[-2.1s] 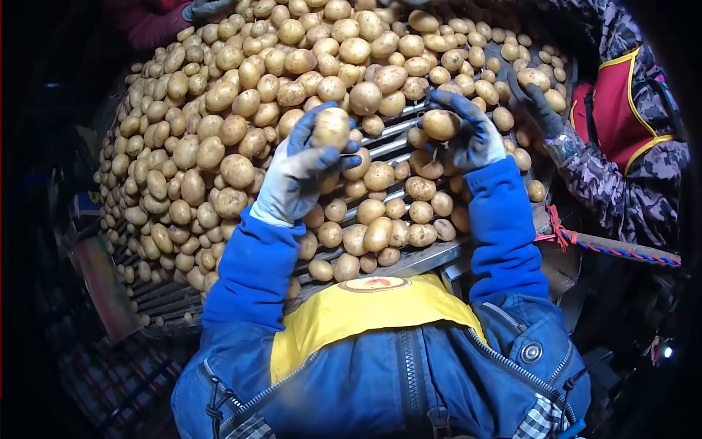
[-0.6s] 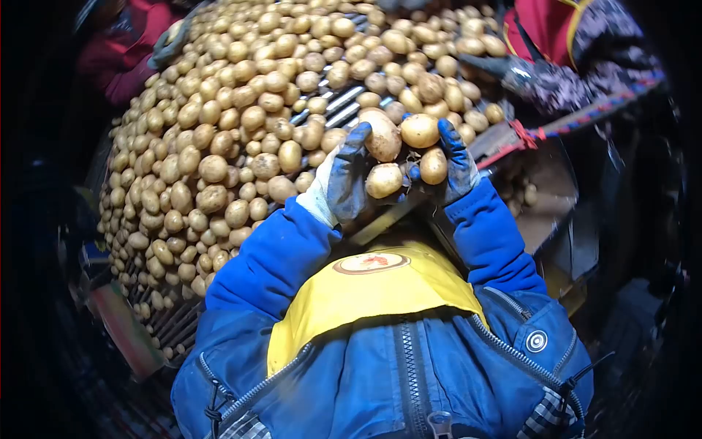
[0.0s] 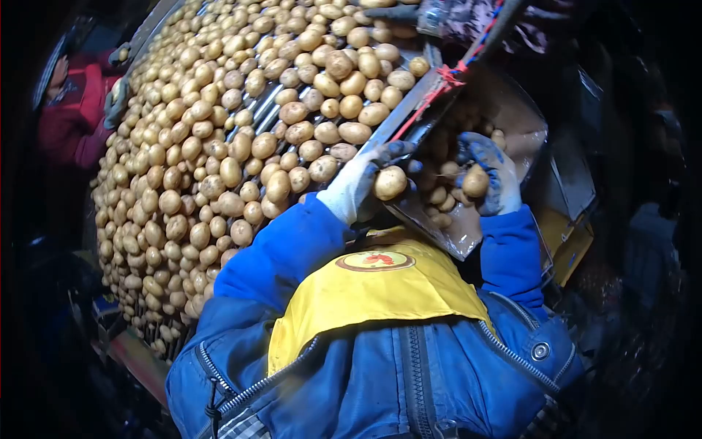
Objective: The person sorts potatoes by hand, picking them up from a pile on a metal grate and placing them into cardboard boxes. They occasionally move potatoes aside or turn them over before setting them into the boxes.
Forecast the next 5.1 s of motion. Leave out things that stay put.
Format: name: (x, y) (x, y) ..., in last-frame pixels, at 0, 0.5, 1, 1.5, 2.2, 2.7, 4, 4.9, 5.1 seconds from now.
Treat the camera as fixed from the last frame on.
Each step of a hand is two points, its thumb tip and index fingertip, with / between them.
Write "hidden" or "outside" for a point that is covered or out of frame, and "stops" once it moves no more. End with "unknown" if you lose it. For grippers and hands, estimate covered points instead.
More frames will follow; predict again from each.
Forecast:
blue and grey work glove: hidden hidden hidden hidden (542, 321) (533, 247) (447, 184) hidden hidden
left hand: (398, 145)/(410, 150) (238, 177)/(224, 162) (258, 199)/(245, 176) (351, 183)/(350, 152) (349, 174)/(350, 138) (483, 220)/(486, 182) (450, 172)/(457, 174) (476, 214)/(473, 204) (458, 209)/(453, 193)
right hand: (473, 146)/(467, 137) (338, 142)/(343, 122) (332, 155)/(342, 145) (535, 215)/(530, 206) (569, 327)/(560, 308) (592, 261)/(543, 199) (533, 203)/(509, 171) (577, 290)/(583, 285) (529, 208)/(529, 198)

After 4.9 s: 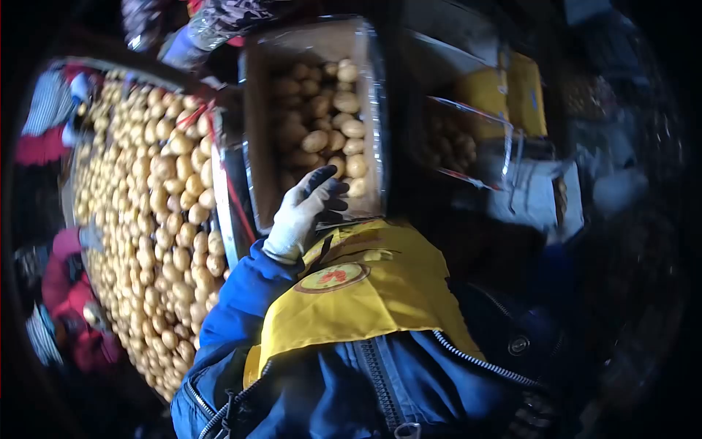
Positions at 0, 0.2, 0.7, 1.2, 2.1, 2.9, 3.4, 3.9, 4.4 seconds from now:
potato: hidden hidden hidden hidden hidden hidden (327, 101) (461, 101) hidden
left hand: (327, 183)/(333, 169) (302, 199)/(303, 180) (216, 302)/(190, 294) (213, 288)/(184, 280) (202, 335)/(185, 330) (226, 286)/(207, 275) (220, 280)/(206, 270) stops
right hand: (553, 136)/(556, 125) (407, 109)/(403, 98) (400, 216)/(402, 208) (209, 264)/(191, 271) (197, 273)/(179, 268) (329, 121)/(325, 97) (326, 116)/(331, 85) (456, 105)/(466, 92) (296, 137)/(299, 123)

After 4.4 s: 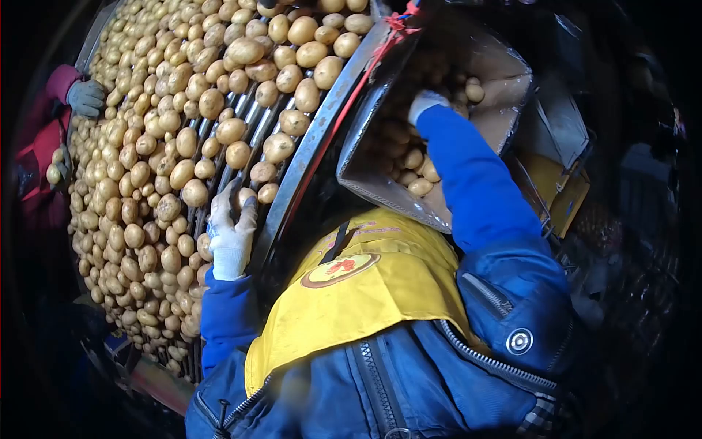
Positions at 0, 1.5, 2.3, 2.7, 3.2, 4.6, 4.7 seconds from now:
oblong potato: hidden (430, 175) (443, 117) (521, 185) hidden hidden hidden
round potato: hidden hidden hidden hidden hidden (197, 151) (196, 131)
left hand: (249, 201)/(236, 182) (275, 168)/(275, 150) (285, 181)/(287, 158) (285, 181)/(287, 161) (190, 285)/(161, 287) (184, 233)/(156, 216) (183, 220)/(154, 200)
right hand: (408, 111)/(414, 100) (427, 182)/(432, 151) (449, 140)/(434, 99) (520, 194)/(527, 174) (257, 242)/(224, 236) (207, 162)/(189, 140) (201, 144)/(187, 116)

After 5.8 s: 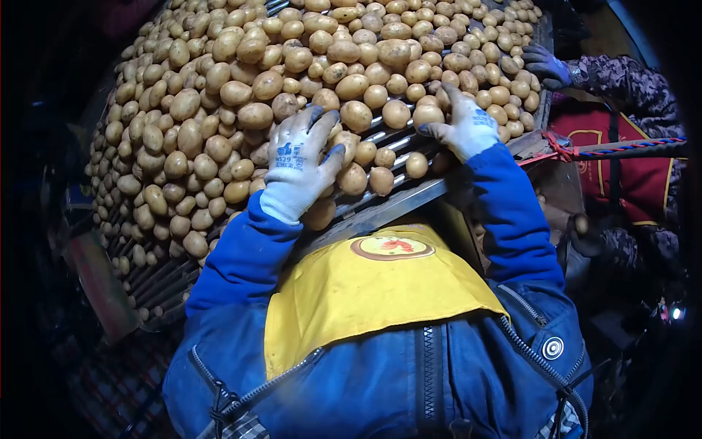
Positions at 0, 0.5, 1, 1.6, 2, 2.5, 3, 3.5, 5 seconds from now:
pair of potatoes: (394, 53) (394, 53) (400, 27) (455, 120) (566, 192) (555, 305) hidden hidden hidden
left hand: (339, 149)/(334, 114) (353, 143)/(351, 111) (353, 133)/(349, 101) (353, 61)/(359, 43) (407, 109)/(410, 84) (456, 152)/(468, 131) (356, 185)/(347, 140) (377, 130)/(380, 94) (414, 109)/(426, 87)
right hand: (429, 129)/(446, 89) (421, 169)/(418, 136) (396, 66)/(386, 41) (449, 121)/(436, 116) (494, 197)/(492, 157) (542, 303)/(550, 296) (471, 221)/(475, 200) (427, 143)/(415, 120) (465, 142)/(461, 126)

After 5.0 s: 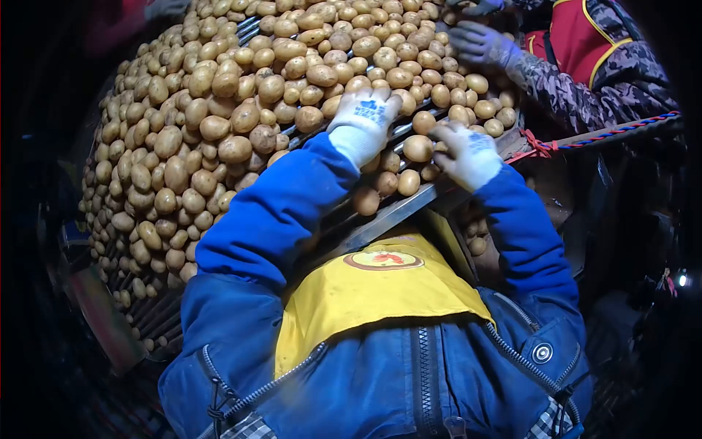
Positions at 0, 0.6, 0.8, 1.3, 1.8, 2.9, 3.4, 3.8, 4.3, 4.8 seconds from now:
handful of potatoes: (441, 145) (424, 138) (457, 146) (520, 235) (550, 245) hidden hidden hidden hidden hidden
round potato: hidden (409, 93) (402, 120) (508, 215) hidden hidden hidden hidden hidden hidden
round potato: hidden hidden hidden hidden hidden hidden hidden (361, 114) (416, 144) hidden
left hand: (386, 127)/(396, 103) (416, 104)/(415, 81) (394, 99)/(410, 107) (493, 195)/(492, 183) (461, 178)/(461, 170) (336, 160)/(331, 131) (372, 194)/(373, 163) (316, 158)/(311, 136) (351, 125)/(351, 97) (368, 148)/(360, 120)
right hand: (439, 153)/(435, 138) (429, 152)/(425, 126) (474, 143)/(437, 125) (555, 232)/(518, 203) (571, 248)/(548, 226) (437, 100)/(442, 83) (356, 108)/(349, 87) (382, 151)/(368, 129) (413, 141)/(400, 133) (379, 91)/(370, 66)

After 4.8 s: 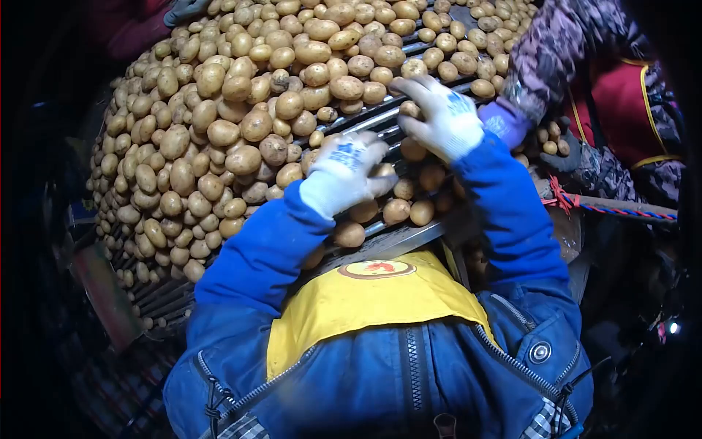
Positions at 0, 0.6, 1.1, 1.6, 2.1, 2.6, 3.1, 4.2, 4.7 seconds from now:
handful of large potatoes: hidden hidden (411, 87) (493, 184) (494, 211) (532, 254) hidden hidden hidden
left hand: (383, 178)/(379, 145) (374, 141)/(367, 116) (368, 55)/(368, 35) (436, 83)/(434, 65) (480, 184)/(481, 168) (437, 177)/(443, 163) (239, 218)/(206, 204) (391, 217)/(397, 194) (331, 166)/(329, 146)
right hand: (404, 119)/(399, 87) (400, 135)/(393, 110) (414, 99)/(411, 75) (521, 183)/(482, 147) (529, 212)/(499, 181) (566, 271)/(557, 244) (404, 258)/(399, 229) (418, 174)/(420, 141) (410, 105)/(397, 83)

